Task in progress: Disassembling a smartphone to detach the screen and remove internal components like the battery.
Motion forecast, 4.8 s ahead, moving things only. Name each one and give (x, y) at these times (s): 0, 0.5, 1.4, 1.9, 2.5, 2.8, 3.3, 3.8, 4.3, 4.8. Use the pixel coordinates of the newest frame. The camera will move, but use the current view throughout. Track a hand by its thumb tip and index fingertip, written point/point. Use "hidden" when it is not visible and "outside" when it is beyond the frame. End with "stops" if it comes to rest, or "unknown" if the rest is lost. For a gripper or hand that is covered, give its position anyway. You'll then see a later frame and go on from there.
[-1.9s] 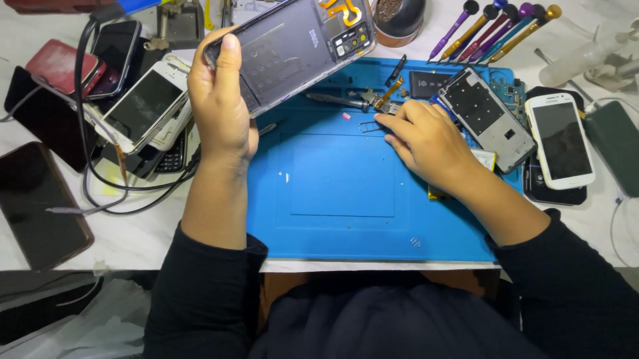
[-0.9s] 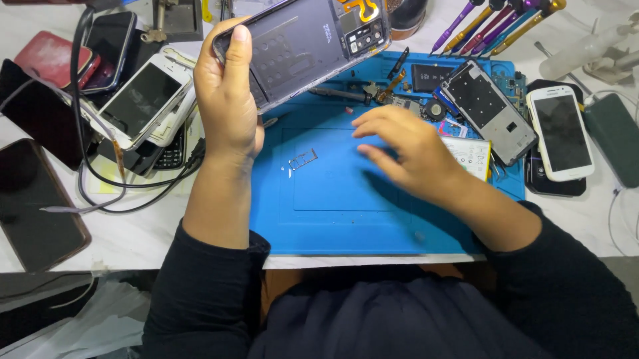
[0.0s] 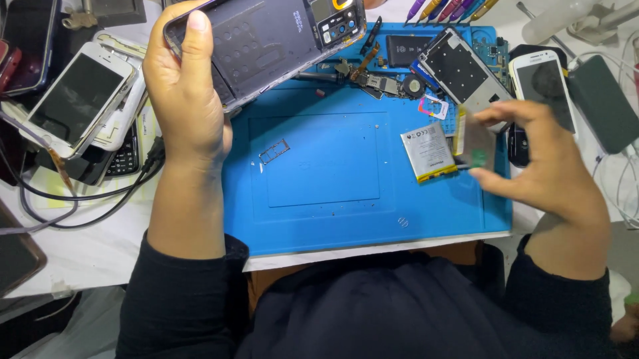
purple phone back cover: (266, 45) (275, 38) (281, 38) (281, 39) (284, 43) (293, 47) (299, 51) (300, 51) (297, 48) (293, 48)
silver battery with green sticker: (476, 143) (522, 128) (358, 208) stops
wrinkled silver battery with yellow edges: (429, 152) (429, 152) (429, 152) (434, 158) (506, 111) (498, 134) (439, 178) stops
phone midframe with motherboard: (465, 76) (465, 76) (465, 76) (465, 76) (465, 76) (465, 76) (465, 76) (474, 83) (471, 86) (509, 69)
left hand: (197, 20)/(210, 8) (208, 20)/(219, 14) (213, 22)/(223, 18) (214, 22)/(224, 14) (220, 25)/(232, 19) (235, 32)/(243, 24) (244, 34)/(252, 28) (246, 34)/(250, 30) (239, 31)/(247, 26) (230, 31)/(243, 26)
right hand: (476, 178)/(493, 109) (550, 123)/(499, 108) (357, 238)/(348, 205) (439, 183)/(427, 145) (538, 103)/(547, 88) (539, 110)/(531, 105) (483, 138)/(490, 115) (477, 135)/(511, 79) (478, 130)/(533, 84) (522, 143)/(569, 77)

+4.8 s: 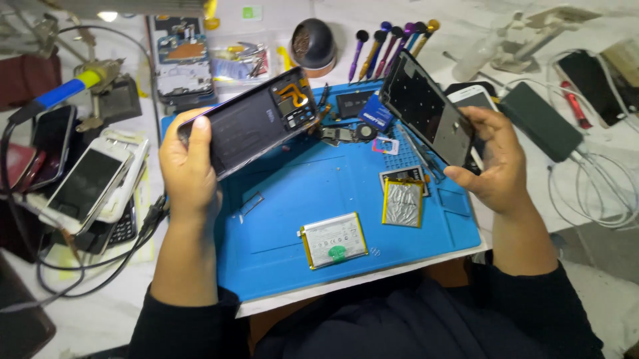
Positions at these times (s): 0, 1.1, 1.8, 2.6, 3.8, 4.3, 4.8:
phone midframe with motherboard: (427, 112) (451, 94) (430, 135) (436, 122) (388, 180) stops
right hand: (449, 168)/(471, 112) (512, 157)/(434, 127) (416, 198)/(427, 125) (412, 198)/(431, 118) (409, 189)/(405, 159) (421, 217)/(408, 204) (418, 222)/(415, 220)

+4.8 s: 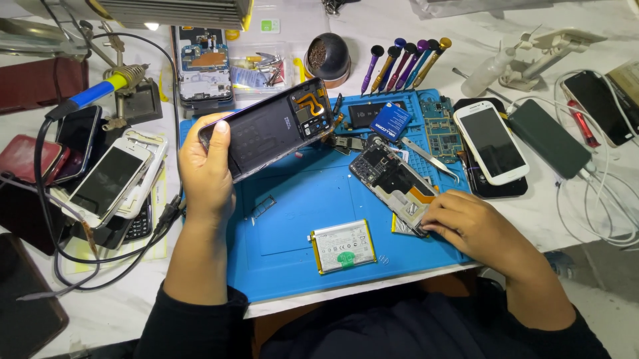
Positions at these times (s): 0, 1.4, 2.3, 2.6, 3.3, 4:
phone midframe with motherboard: (395, 184) (406, 196) (398, 186) stops
right hand: (426, 228)/(424, 226) (493, 52)/outside (416, 235)/(411, 231) (427, 238)/(419, 228) (430, 232)/(425, 226) (436, 227)/(426, 225)

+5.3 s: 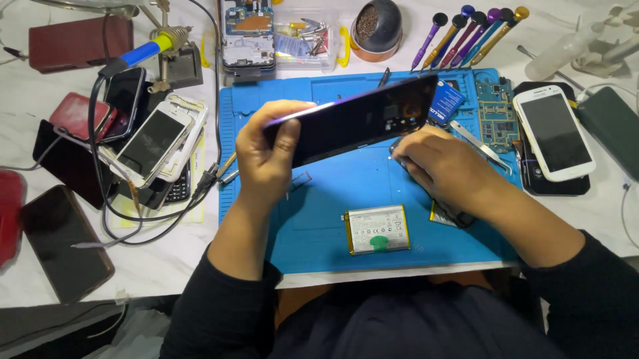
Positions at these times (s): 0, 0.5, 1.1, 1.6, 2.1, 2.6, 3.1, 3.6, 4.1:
purple phone back cover: (351, 122) (367, 132) (374, 132) (365, 125) (370, 125) (372, 129) (372, 126) (379, 132) (382, 132)
left hand: (296, 117)/(308, 111) (314, 130)/(332, 122) (333, 135)/(344, 127) (318, 134)/(330, 124) (323, 139)/(337, 126) (326, 152)/(336, 135) (322, 135)/(334, 122) (336, 147)/(350, 133) (345, 151)/(356, 136)
right hand: (397, 161)/(399, 152) (390, 188)/(389, 189) (354, 165)/(349, 171) (418, 129)/(407, 142) (420, 127)/(408, 141) (451, 108)/(440, 116) (474, 96)/(445, 116) (424, 140)/(413, 151) (408, 152)/(398, 159)

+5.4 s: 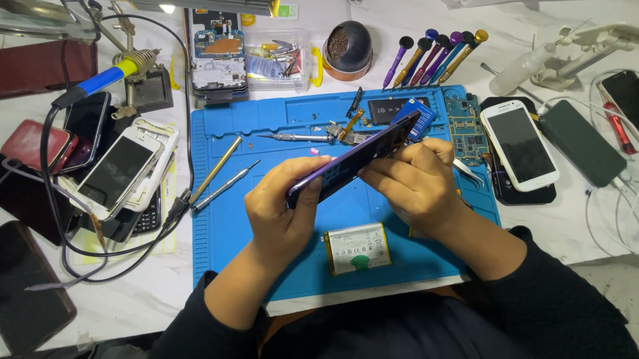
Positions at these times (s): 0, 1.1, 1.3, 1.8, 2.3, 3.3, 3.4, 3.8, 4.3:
purple phone back cover: (353, 161) (347, 157) (346, 157) (344, 161) (338, 155) (335, 155) (334, 154) (333, 153) (325, 146)
left hand: (314, 174)/(329, 160) (306, 165)/(320, 156) (306, 165)/(319, 155) (307, 166)/(319, 156) (296, 154)/(306, 149) (290, 153)/(300, 148) (288, 153)/(298, 149) (288, 153)/(298, 147) (279, 144)/(289, 139)
right hand: (374, 166)/(367, 179) (362, 172)/(360, 184) (360, 173)/(357, 184) (357, 183)/(353, 188) (365, 170)/(356, 179) (365, 172)/(359, 180) (372, 171)/(363, 176) (376, 175)/(355, 181) (393, 160)/(372, 164)

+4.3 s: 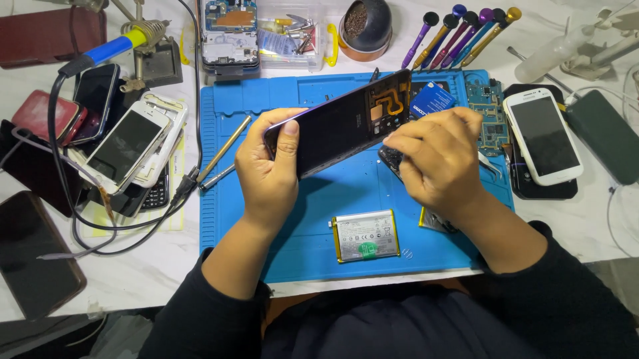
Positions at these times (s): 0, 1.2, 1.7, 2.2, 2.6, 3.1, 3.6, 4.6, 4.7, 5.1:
purple phone back cover: (338, 124) (357, 179) (348, 168) (349, 165) (344, 159) (345, 155) (355, 157) (358, 160) stops
phone midframe with motherboard: (409, 175) (409, 175) (433, 175) (432, 175) (423, 175) (455, 132) (429, 135) (411, 116) (411, 119) (403, 123)
left hand: (290, 119)/(301, 115) (353, 150)/(381, 137) (342, 143)/(366, 128) (342, 142)/(358, 122) (336, 136)/(349, 121) (333, 134)/(338, 119) (342, 140)/(344, 118) (354, 147)/(337, 114) (353, 148)/(337, 114) (356, 152)/(337, 115)
right hand: (409, 143)/(386, 146) (400, 128)/(394, 123) (432, 141)/(437, 130) (427, 169)/(433, 114) (429, 169)/(411, 131) (477, 94)/(435, 80) (513, 105)/(394, 109) (441, 117)/(402, 102) (440, 112)/(402, 92) (431, 126)/(395, 97)

